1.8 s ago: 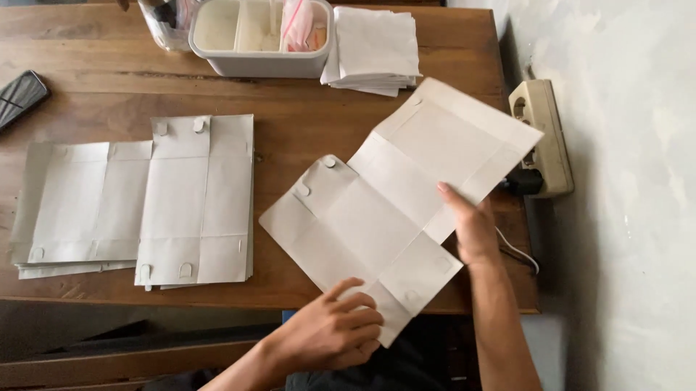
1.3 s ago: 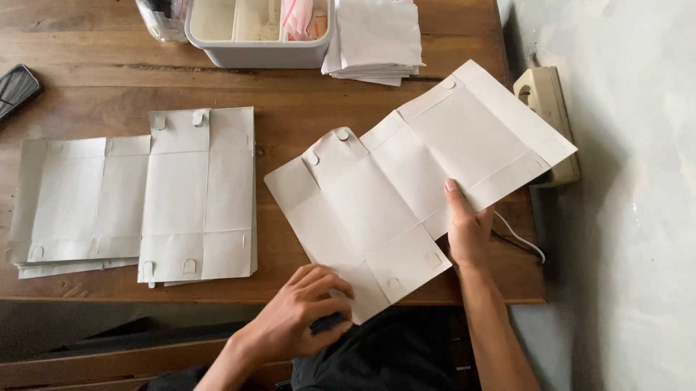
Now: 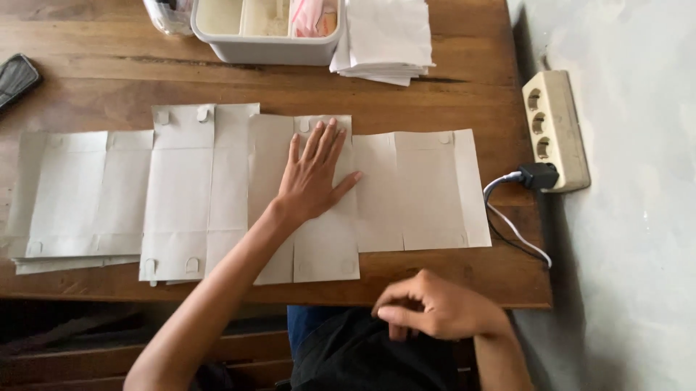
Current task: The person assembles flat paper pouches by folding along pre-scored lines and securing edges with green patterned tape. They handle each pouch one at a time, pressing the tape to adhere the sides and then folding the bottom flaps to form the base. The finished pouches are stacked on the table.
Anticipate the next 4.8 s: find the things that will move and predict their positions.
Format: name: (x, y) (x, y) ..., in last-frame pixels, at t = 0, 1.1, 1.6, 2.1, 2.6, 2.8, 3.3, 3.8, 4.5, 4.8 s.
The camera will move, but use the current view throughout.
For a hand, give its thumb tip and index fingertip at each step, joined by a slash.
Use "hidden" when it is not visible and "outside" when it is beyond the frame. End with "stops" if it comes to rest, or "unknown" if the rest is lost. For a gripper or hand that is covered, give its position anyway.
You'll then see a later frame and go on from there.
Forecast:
green patterned paper box blank: (364, 195) (353, 191) (354, 190) (356, 189) (358, 192) (356, 193) stops
stack of flat paper box blanks: (147, 195) (147, 195) (145, 202) (136, 176) (117, 144) (114, 135) (129, 141) stops
left hand: (359, 176)/(343, 133) (207, 194)/(161, 160) (220, 284)/(128, 242) (201, 260)/(122, 217) (179, 226)/(103, 186) (187, 229)/(87, 182) (373, 138)/(359, 105) (353, 147)/(328, 105) (372, 159)/(351, 109) (374, 161)/(351, 111)
right hand: (377, 313)/(376, 323) (357, 179)/(374, 139) (358, 175)/(374, 133) (359, 176)/(375, 133) (359, 175)/(375, 132) (354, 174)/(372, 131) (387, 158)/(401, 114) (403, 151)/(425, 117) (381, 168)/(403, 126) (409, 163)/(441, 127)

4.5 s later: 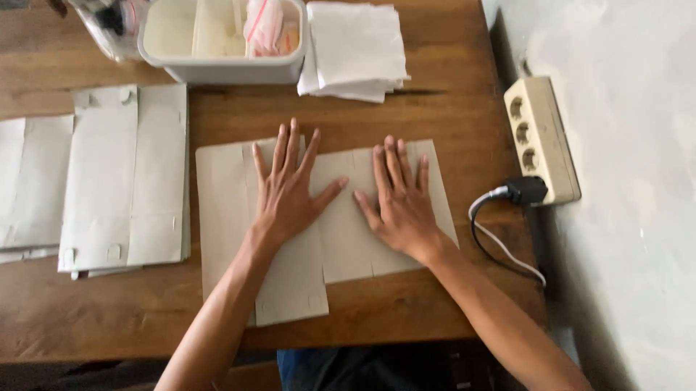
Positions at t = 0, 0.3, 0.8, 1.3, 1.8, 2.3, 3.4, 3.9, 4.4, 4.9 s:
left hand: (345, 185)/(319, 133) (346, 187)/(319, 135) (372, 221)/(356, 161) (371, 221)/(355, 159) (385, 244)/(373, 172) (385, 251)/(372, 171) (393, 268)/(405, 206) (414, 241)/(429, 196) (414, 273)/(417, 181) (413, 274)/(416, 181)
right hand: (355, 195)/(376, 148) (385, 187)/(418, 146) (378, 190)/(393, 150) (373, 189)/(392, 149) (402, 177)/(434, 139) (388, 189)/(414, 149) (404, 271)/(399, 252) (410, 282)/(399, 269) (421, 260)/(443, 262) (418, 210)/(433, 218)

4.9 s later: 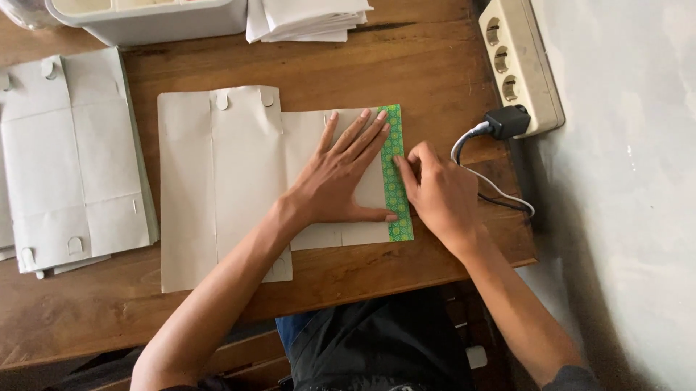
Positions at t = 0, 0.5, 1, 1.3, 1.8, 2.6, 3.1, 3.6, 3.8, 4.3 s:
right hand: (396, 158)/(413, 165) (397, 132)/(411, 141) (407, 214)/(423, 229) (405, 209)/(423, 224) (399, 150)/(414, 159) (400, 180)/(415, 191) (403, 209)/(419, 227) (402, 163)/(412, 134) (399, 144)/(407, 115) (399, 159)/(401, 128)

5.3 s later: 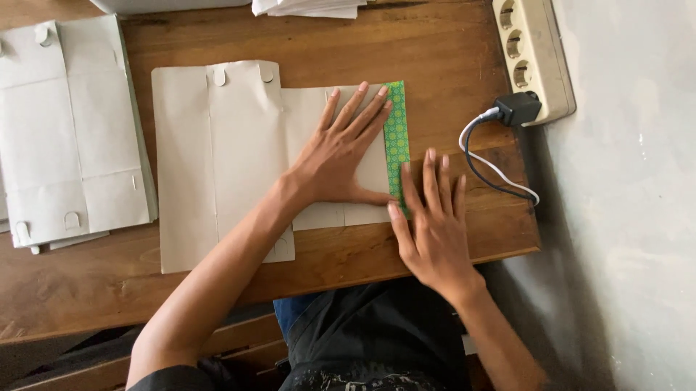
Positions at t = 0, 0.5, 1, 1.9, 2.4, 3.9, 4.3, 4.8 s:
left hand: (398, 205)/(391, 105) (386, 196)/(389, 104) (392, 196)/(388, 102) stops
right hand: (391, 209)/(402, 166) (370, 153)/(399, 111) (383, 192)/(401, 140) (386, 161)/(398, 116) (382, 167)/(397, 124) (380, 133)/(395, 92) (394, 205)/(401, 163) (392, 198)/(397, 158)

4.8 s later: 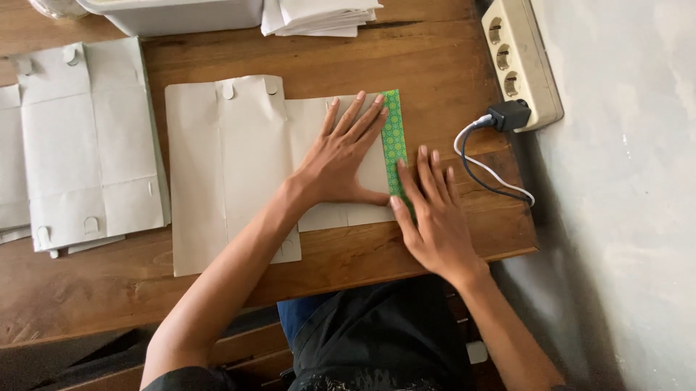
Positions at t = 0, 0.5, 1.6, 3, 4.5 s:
green patterned paper box blank: (288, 168) (288, 167) (279, 143) (296, 164) (293, 168)
left hand: (392, 204)/(386, 112) (396, 206)/(385, 110) (106, 247)/(84, 243) (394, 176)/(391, 115) (401, 183)/(384, 149)
right hand: (393, 199)/(397, 163) (385, 152)/(394, 115) (470, 73)/(477, 73) (406, 154)/(393, 124) (394, 123)/(407, 122)

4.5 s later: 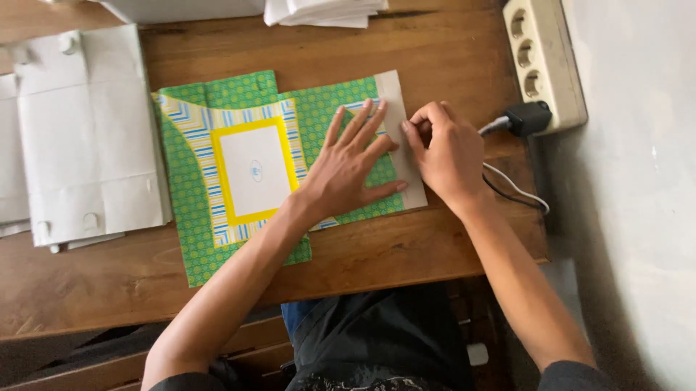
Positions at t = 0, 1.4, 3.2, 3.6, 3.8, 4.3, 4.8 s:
right hand: (403, 123)/(418, 123) (403, 194)/(407, 162) outside/(488, 375) (397, 355)/(433, 345) (404, 174)/(416, 180) (413, 169)/(424, 154) (407, 140)/(418, 125)

